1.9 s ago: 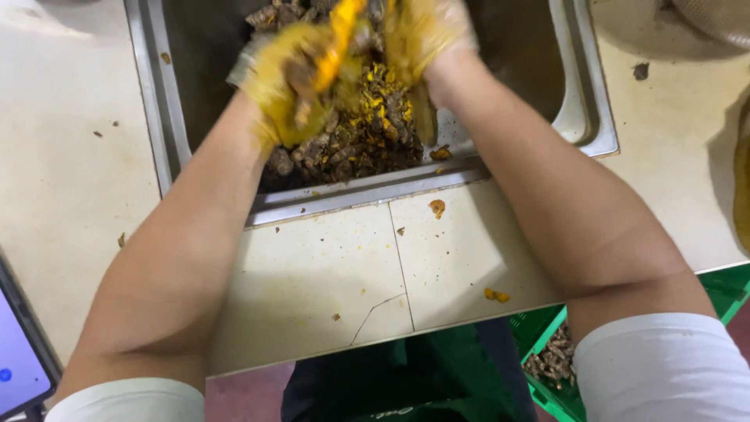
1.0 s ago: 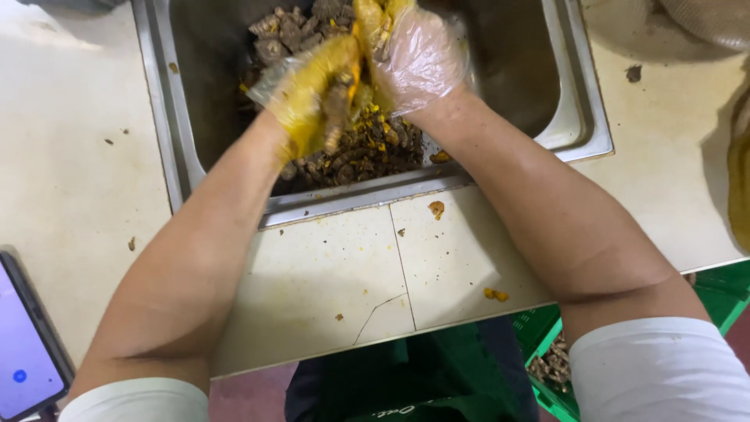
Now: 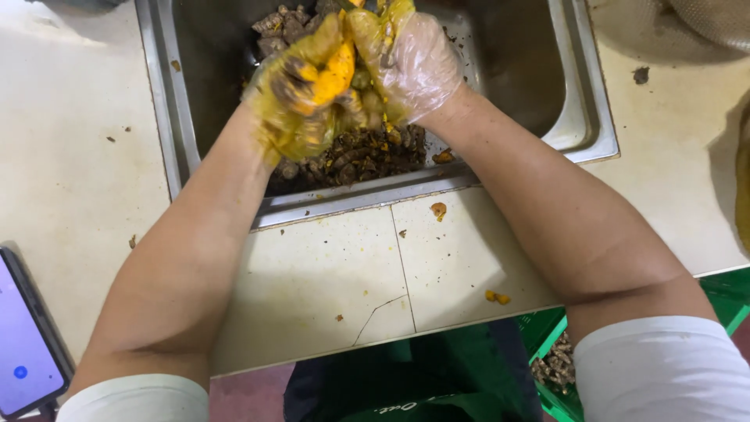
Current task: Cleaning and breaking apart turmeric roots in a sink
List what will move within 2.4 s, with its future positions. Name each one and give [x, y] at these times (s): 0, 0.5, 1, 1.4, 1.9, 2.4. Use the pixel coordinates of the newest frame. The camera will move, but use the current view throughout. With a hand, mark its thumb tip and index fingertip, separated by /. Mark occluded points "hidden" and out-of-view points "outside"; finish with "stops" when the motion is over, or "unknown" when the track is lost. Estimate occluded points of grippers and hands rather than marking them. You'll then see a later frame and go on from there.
branched turmeric root: [329, 76] [327, 78] [329, 71] [311, 58] [299, 22] [266, 16]
small kitchen knife: hidden hidden hidden [417, 103] [394, 66] [366, 20]
left hand: [333, 22]/[381, 58] [336, 27]/[355, 64] [337, 41]/[355, 44] [307, 21]/[334, 12] outside outside
right hand: [351, 29]/[351, 28] [351, 32]/[377, 41] [397, 17]/[399, 10] [390, 7]/[394, 14] [357, 17]/[353, 1] outside

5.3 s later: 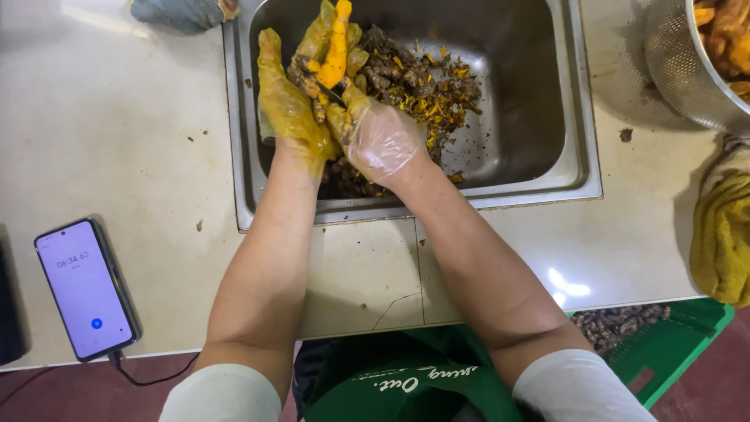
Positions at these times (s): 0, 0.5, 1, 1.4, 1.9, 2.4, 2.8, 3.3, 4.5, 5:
branched turmeric root: [332, 63] [328, 69] [336, 76] [333, 77] [352, 75] [363, 87] [364, 76] [347, 79] hidden [341, 81]
small kitchen knife: [336, 98] [329, 102] [319, 123] [331, 117] [345, 100] [355, 109] [378, 109] [411, 109] [402, 75] [429, 32]
left hand: [269, 35]/[331, 11] [279, 36]/[333, 19] [296, 29]/[350, 29] [293, 31]/[348, 24] [308, 30]/[371, 35] [322, 36]/[390, 49] [303, 35]/[383, 35] [319, 43]/[354, 27] [399, 122]/[391, 116] [329, 49]/[352, 65]
right hand: [356, 101]/[346, 93] [325, 131]/[335, 115] [332, 143]/[348, 138] [338, 143]/[356, 142] [369, 127]/[355, 101] [384, 139]/[383, 125] [356, 121]/[367, 124] [397, 68]/[395, 94] [433, 12]/[402, 30] [406, 35]/[403, 37]

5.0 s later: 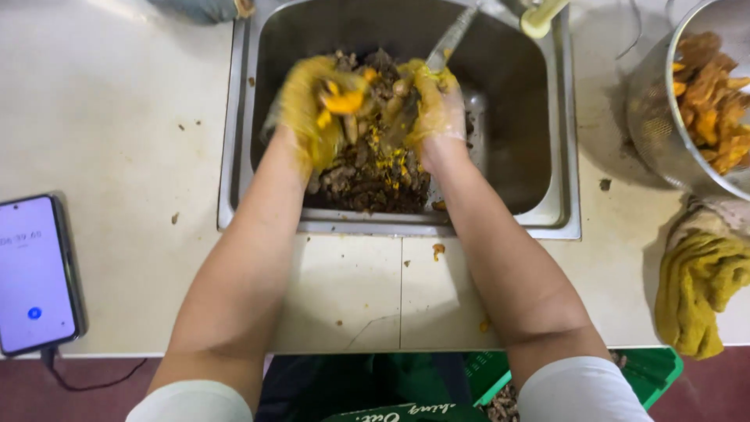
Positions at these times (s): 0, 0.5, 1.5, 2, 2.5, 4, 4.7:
branched turmeric root: [345, 100] [335, 68] [333, 76] [341, 79] [343, 80] [353, 80] [362, 76]
small kitchen knife: [434, 68] [350, 106] [360, 99] [347, 113] [347, 115] [370, 90] [372, 84]
left hand: [337, 68]/[357, 86] [281, 48]/[325, 46] [289, 67]/[343, 57] [300, 65]/[337, 66] [310, 65]/[358, 68] [320, 47]/[370, 51] [308, 55]/[365, 62]
right hand: [412, 67]/[408, 68] [373, 138]/[370, 134] [393, 115]/[390, 103] [368, 119]/[363, 119] [365, 147]/[367, 152] [386, 102]/[388, 102] [371, 106]/[373, 102]

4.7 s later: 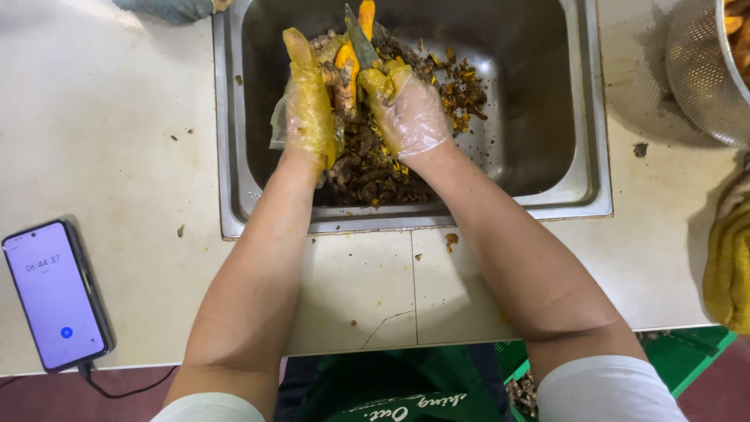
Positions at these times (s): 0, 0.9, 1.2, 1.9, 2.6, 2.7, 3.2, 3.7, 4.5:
branched turmeric root: [352, 56] [344, 53] [346, 53] [340, 52] [340, 53] [340, 52] [337, 56] [334, 45] [331, 71]
small kitchen knife: [368, 61] [352, 77] [347, 85] [350, 88] [348, 91] [347, 92] [339, 106] [350, 81] [328, 121]
left hand: [285, 42]/[355, 38] [276, 42]/[352, 33] [297, 43]/[355, 38] [278, 38]/[334, 30] [281, 40]/[333, 30] [281, 42]/[333, 34] [278, 45]/[332, 29] [250, 46]/[336, 27] [247, 44]/[335, 34]
right hand: [370, 86]/[372, 80] [375, 96]/[365, 91] [353, 107]/[354, 128] [356, 96]/[358, 107] [341, 123]/[336, 116] [342, 124]/[340, 124] [343, 129]/[361, 139] [362, 110]/[365, 110] [328, 139]/[353, 151]

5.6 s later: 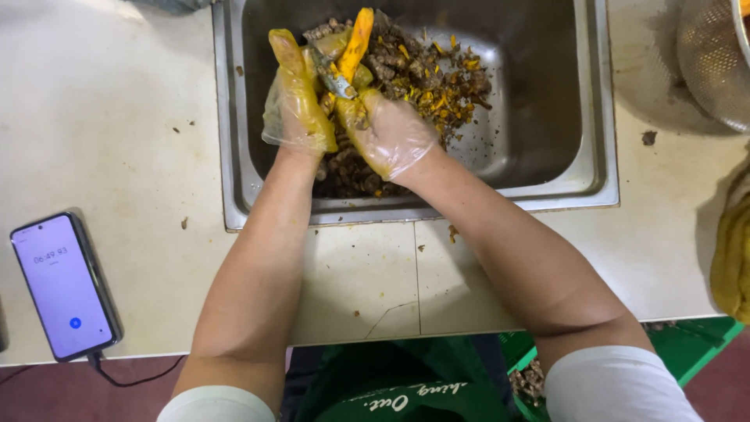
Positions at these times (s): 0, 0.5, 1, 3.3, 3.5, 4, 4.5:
branched turmeric root: [350, 59] [335, 60] [318, 41] [321, 49] stops
small kitchen knife: [343, 89] [328, 114] [344, 74] [336, 83] [336, 106] [340, 88] [339, 84]
left hand: [274, 45]/[353, 35] [253, 39]/[339, 27] [249, 24]/[318, 14] [233, 36]/[318, 11] [229, 36]/[318, 32] [236, 40]/[327, 9] [234, 40]/[321, 5]
right hand: [343, 115]/[362, 128] [328, 133]/[351, 140] [371, 113]/[370, 110] [351, 114]/[364, 120] [349, 130]/[363, 131] [361, 118]/[368, 124] [354, 107]/[368, 116]

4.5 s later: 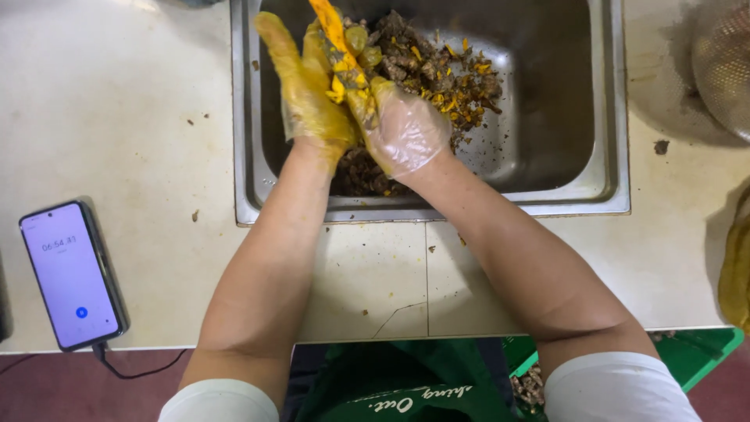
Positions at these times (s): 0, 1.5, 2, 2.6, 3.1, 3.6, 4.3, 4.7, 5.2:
branched turmeric root: [337, 49] [340, 60] [337, 56] [330, 58] [343, 41] [378, 51] [335, 55] [347, 72] [362, 80]
small kitchen knife: [354, 82] [353, 89] [362, 76] [342, 109] [402, 57] [432, 51] [376, 59] [361, 85] [351, 96]
left hand: [257, 33]/[341, 2] [291, 24]/[331, 7] [296, 23]/[333, 7] [291, 30]/[327, 13] [365, 52]/[338, 5] [354, 25]/[371, 34] [301, 22]/[355, 1] [310, 25]/[365, 20] [309, 28]/[365, 26]
right hand: [367, 106]/[381, 116] [358, 121]/[368, 133] [378, 96]/[393, 113] [369, 125]/[370, 127] [378, 70]/[381, 76] [406, 49]/[401, 62] [382, 70]/[385, 77] [352, 118]/[369, 85] [348, 119]/[383, 136]

